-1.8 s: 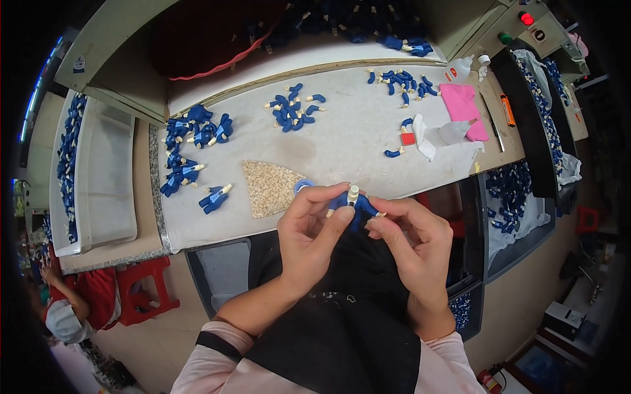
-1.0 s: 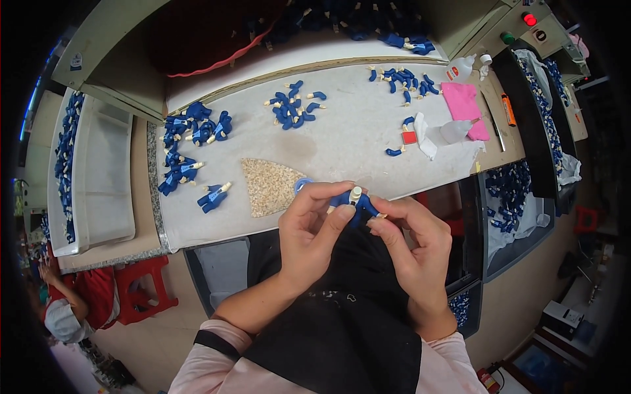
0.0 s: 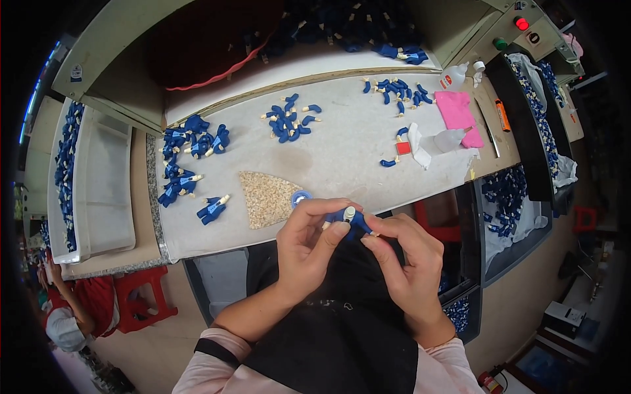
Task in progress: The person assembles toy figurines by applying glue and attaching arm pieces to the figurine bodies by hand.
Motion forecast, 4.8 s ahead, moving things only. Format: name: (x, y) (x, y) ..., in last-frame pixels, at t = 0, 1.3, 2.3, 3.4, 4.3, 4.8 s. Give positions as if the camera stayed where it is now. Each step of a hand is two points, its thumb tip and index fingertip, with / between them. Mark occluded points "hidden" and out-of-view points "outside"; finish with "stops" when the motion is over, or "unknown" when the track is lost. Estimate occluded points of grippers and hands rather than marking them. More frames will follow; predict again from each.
blue suited figurine body: (350, 222) (317, 379) hidden (293, 214) (291, 217) (206, 171)
left hand: (345, 228)/(344, 206) (317, 393)/(286, 382) outside (280, 224)/(281, 192) (288, 230)/(283, 203) (205, 174)/(204, 160)
right hand: (367, 239)/(372, 221) (335, 385)/(337, 381) outside/(320, 386) (313, 217)/(309, 200) (308, 217)/(309, 207) (407, 172)/(406, 155)

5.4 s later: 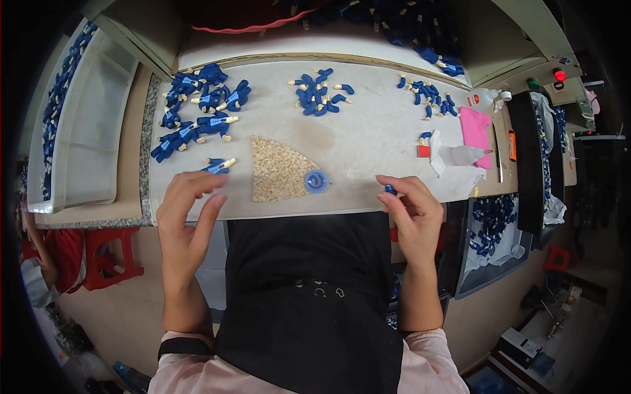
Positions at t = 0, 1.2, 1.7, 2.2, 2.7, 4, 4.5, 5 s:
blue suited figurine body: (217, 167) (218, 171) (205, 175) (205, 176) (208, 176) (238, 195) (289, 215) (300, 217)
small blue arm piece: (390, 189) (337, 176) (321, 182) (322, 181) (328, 180) (323, 179) (315, 217) (292, 217)
left hand: (218, 196)/(219, 179) (223, 176)/(217, 156) (210, 186)/(206, 159) (207, 185)/(202, 158) (208, 186)/(203, 160) (229, 202)/(232, 173) (285, 224)/(272, 197) (299, 231)/(278, 205)
right hand: (381, 196)/(382, 181) (353, 183)/(353, 175) (350, 189)/(340, 180) (351, 191)/(337, 182) (351, 193)/(337, 182) (349, 191)/(334, 178) (347, 224)/(338, 218) (327, 230)/(315, 219)

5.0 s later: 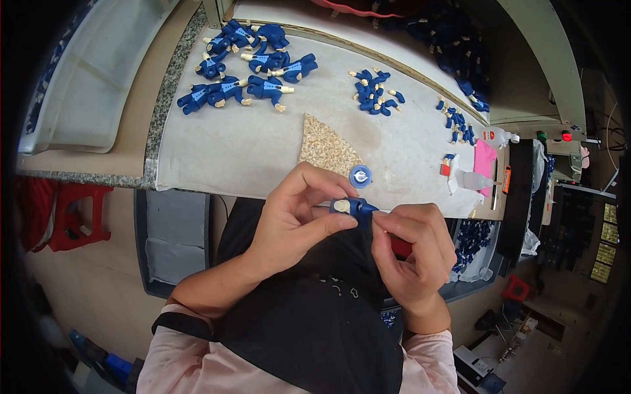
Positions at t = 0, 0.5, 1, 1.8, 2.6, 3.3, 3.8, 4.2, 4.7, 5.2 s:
left hand: (350, 223)/(336, 193) (345, 222)/(340, 194) (346, 221)/(341, 193) (345, 222)/(339, 195) (344, 220)/(346, 197) (345, 223)/(346, 200) (342, 220)/(345, 201) (344, 210)/(343, 188) (345, 215)/(352, 215) (342, 215)/(345, 202)
right hand: (377, 225)/(383, 214) (376, 224)/(379, 212) (375, 227)/(378, 215) (379, 221)/(378, 215) (376, 226)/(379, 215) (369, 230)/(376, 216) (367, 226)/(372, 214) (370, 214)/(376, 205) (380, 242)/(389, 224) (373, 226)/(381, 216)

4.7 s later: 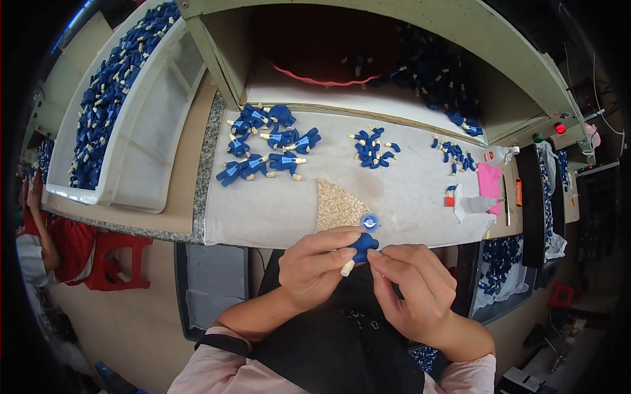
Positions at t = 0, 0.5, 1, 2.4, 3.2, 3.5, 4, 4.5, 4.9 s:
blue suited figurine body: (361, 247) (356, 247) (351, 240) (352, 233) (344, 223) (353, 224) (353, 228) (358, 234) (360, 242)
small blue arm piece: (372, 244) (363, 244) (359, 240) (360, 233) (352, 226) (351, 216) (339, 229) (352, 250) (374, 243)
left hand: (353, 253)/(353, 252) (353, 254)/(351, 243) (351, 250)/(346, 234) (353, 241)/(351, 228) (334, 224)/(337, 202) (340, 222)/(349, 207) (324, 214)/(349, 208) (348, 241)/(354, 213) (353, 247)/(353, 223)
right hand: (379, 270)/(378, 255) (375, 259)/(377, 250) (370, 245)/(373, 240) (372, 238)/(373, 231) (341, 243)/(358, 212) (344, 245)/(364, 215) (354, 252)/(363, 223) (358, 251)/(371, 229) (359, 260)/(378, 227)

